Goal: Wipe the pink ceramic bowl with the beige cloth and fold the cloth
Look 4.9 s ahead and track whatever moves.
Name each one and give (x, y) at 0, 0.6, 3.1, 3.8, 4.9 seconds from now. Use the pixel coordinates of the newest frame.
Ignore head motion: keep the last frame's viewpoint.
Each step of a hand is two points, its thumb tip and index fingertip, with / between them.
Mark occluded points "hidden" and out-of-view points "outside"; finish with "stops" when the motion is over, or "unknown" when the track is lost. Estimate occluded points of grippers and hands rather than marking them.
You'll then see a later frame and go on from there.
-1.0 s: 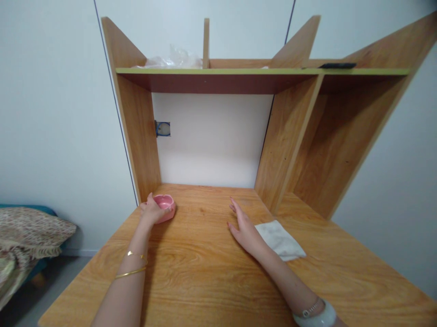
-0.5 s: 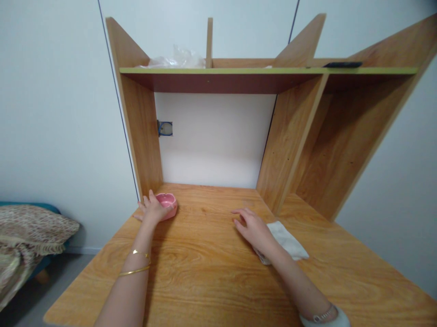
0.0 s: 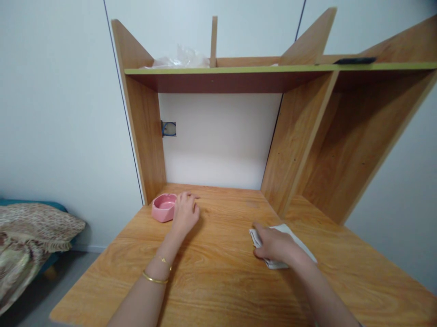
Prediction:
beige cloth: (283, 245) (280, 245) (152, 235) stops
left hand: (193, 205)/(198, 199) (212, 224)/(217, 223) unknown
right hand: (259, 251)/(255, 229) (257, 246)/(248, 216) (222, 236)/(223, 221) (226, 232)/(231, 218) unknown

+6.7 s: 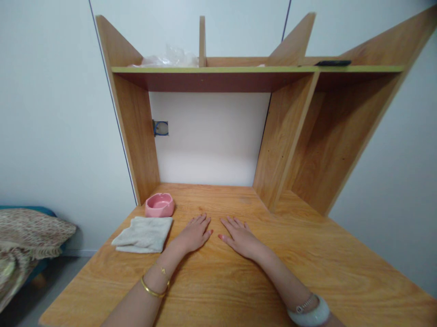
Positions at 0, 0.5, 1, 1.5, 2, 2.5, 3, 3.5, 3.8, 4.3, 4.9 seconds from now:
pink ceramic bowl: (160, 205) (160, 205) (160, 205) (160, 205) (160, 205) (160, 205) (162, 205) (161, 205) (168, 205) (181, 205) (193, 212)

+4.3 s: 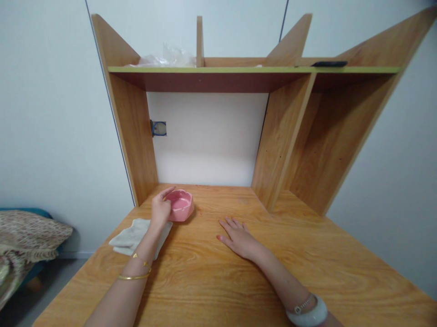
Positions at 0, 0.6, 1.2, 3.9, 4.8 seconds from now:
pink ceramic bowl: (179, 205) (192, 213) (197, 216) (200, 225) (203, 215)
beige cloth: (139, 237) (139, 237) (139, 237) (170, 177) (233, 217)
left hand: (169, 203)/(174, 189) (180, 208)/(188, 192) (187, 212)/(195, 195) (195, 201)/(195, 198) (195, 204)/(195, 201)
right hand: (218, 237)/(221, 223) (212, 235)/(214, 211) (207, 239)/(206, 216) (181, 184)/(185, 181) (229, 219)/(237, 215)

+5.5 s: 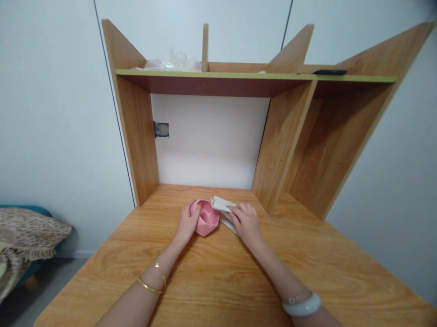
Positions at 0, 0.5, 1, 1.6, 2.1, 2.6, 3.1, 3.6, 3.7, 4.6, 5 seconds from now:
pink ceramic bowl: (206, 218) (206, 218) (213, 220) (214, 222) (220, 210) (217, 217) (214, 223) (212, 221) (212, 221) (214, 219) (216, 223)
beige cloth: (226, 212) (223, 219) (229, 225) (227, 225) (231, 226) (228, 228) (227, 231) (226, 231) (226, 232) (226, 230) (230, 233)
left hand: (200, 206)/(199, 201) (208, 212)/(205, 199) (216, 221)/(217, 203) (216, 219)/(212, 200) (225, 232)/(215, 207) unknown
right hand: (230, 213)/(225, 210) (218, 217)/(225, 214) (221, 219)/(230, 204) (224, 217)/(228, 200) (231, 214)/(241, 197) (227, 216)/(234, 199) (226, 218)/(232, 200) (226, 221)/(225, 204) (227, 221)/(226, 204) (227, 217)/(232, 200) (228, 218)/(233, 199)

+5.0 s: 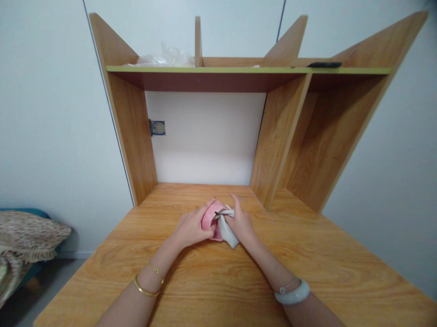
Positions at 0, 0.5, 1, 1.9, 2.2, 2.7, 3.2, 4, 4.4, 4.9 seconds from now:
left hand: (213, 229)/(214, 201) (219, 228)/(206, 198) (217, 227)/(210, 198) (214, 226)/(210, 198) (214, 228)/(210, 199) (214, 233)/(215, 201) (219, 228)/(202, 193) (217, 229)/(213, 203) stops
right hand: (225, 214)/(230, 195) (230, 211)/(234, 198) (224, 214)/(234, 197) (219, 215)/(235, 195) (221, 217)/(234, 198) (227, 213)/(233, 194) (229, 211)/(236, 195) (227, 211)/(239, 193) (226, 214)/(233, 196) (226, 214)/(232, 197)

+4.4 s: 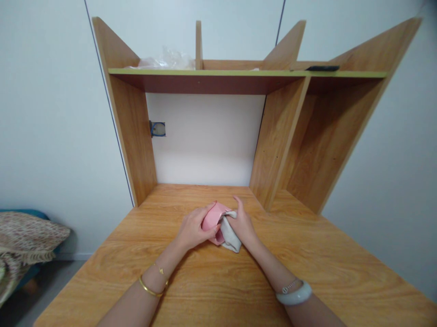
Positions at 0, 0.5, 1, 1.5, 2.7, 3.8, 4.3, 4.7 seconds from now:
left hand: (218, 228)/(215, 204) (217, 226)/(214, 203) (212, 221)/(209, 202) (215, 226)/(214, 204) (219, 228)/(204, 198) (215, 225)/(209, 204) stops

